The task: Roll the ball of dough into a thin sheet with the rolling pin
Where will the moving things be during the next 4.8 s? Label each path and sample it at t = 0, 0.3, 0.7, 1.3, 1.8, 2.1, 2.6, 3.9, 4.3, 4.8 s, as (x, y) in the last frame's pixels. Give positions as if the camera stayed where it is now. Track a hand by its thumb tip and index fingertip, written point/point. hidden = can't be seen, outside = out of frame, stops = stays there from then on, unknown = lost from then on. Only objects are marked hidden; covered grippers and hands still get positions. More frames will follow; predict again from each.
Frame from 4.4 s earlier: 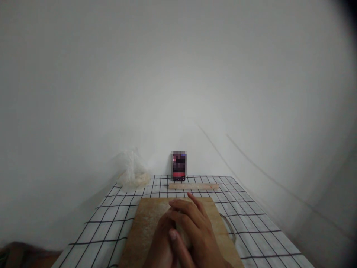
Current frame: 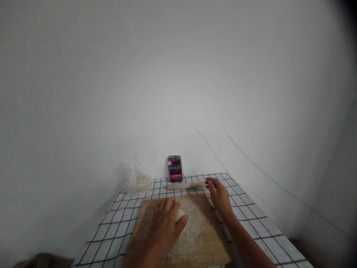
pale lump of dough: (176, 217) (179, 219) (179, 220) (167, 225) (167, 225) (167, 225) (173, 226) (174, 227) stops
wooden rolling pin: (191, 185) (189, 185) (189, 187) (174, 223) (179, 222) (173, 213) (174, 221) (177, 238) (177, 234) (176, 231)
left hand: (186, 216)/(184, 209) (193, 233)/(188, 216) (193, 229)/(187, 215) (149, 202)/(153, 207) (158, 197)/(164, 200) (157, 193)/(161, 203) (160, 211)/(167, 200) (164, 225)/(168, 210) stops
right hand: (209, 180)/(204, 180) (200, 186)/(195, 183) (200, 191)/(202, 191) (188, 230)/(198, 228) (193, 235)/(188, 220) (187, 224)/(197, 218) (184, 204)/(197, 222) (193, 221)/(199, 237) (194, 218)/(197, 231) (191, 210)/(196, 224)

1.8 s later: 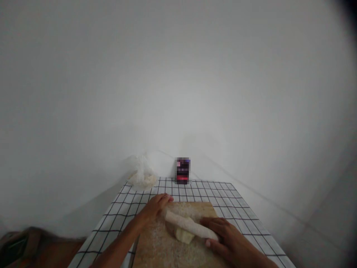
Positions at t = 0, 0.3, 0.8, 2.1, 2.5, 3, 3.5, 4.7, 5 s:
pale lump of dough: (185, 231) (185, 231) (186, 229) (187, 231) (186, 232) (187, 233) (187, 231) (188, 234) (190, 237)
wooden rolling pin: (193, 227) (191, 219) (186, 225) (190, 242) (189, 239) (188, 235) (187, 236) (189, 231) (190, 241)
left hand: (170, 198)/(174, 202) (175, 196)/(176, 205) (169, 211)/(176, 202) (174, 226)/(178, 212) (173, 227)/(177, 212) (171, 225)/(176, 214) (169, 223)/(176, 217) (172, 222)/(176, 209) (172, 225)/(177, 213)
right hand: (205, 242)/(198, 225) (200, 230)/(207, 225) (196, 209)/(206, 228) (203, 227)/(207, 243) (203, 224)/(205, 236) (201, 216)/(204, 230) (201, 223)/(206, 237) (202, 215)/(204, 226) (206, 239)/(208, 248)

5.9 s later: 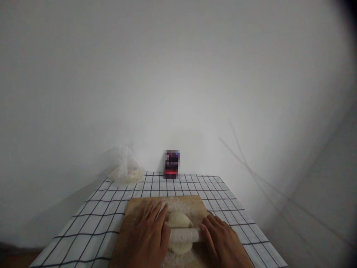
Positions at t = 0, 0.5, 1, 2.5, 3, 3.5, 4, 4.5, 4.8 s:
wooden rolling pin: (184, 235) (183, 229) (185, 243) (181, 236) (182, 230) (186, 247) (183, 232) stops
left hand: (165, 226)/(169, 208) (167, 226)/(168, 210) (169, 224)/(171, 208) (168, 225)/(170, 208) (167, 218)/(169, 201) (169, 237)/(173, 212) (164, 224)/(171, 205) stops
right hand: (202, 226)/(200, 236) (189, 202)/(189, 208) (204, 247)/(197, 229) (199, 225)/(193, 218) (194, 211)/(189, 208) (201, 233)/(193, 221) (194, 213)/(187, 206) (193, 213)/(187, 206) (194, 216)/(189, 207)

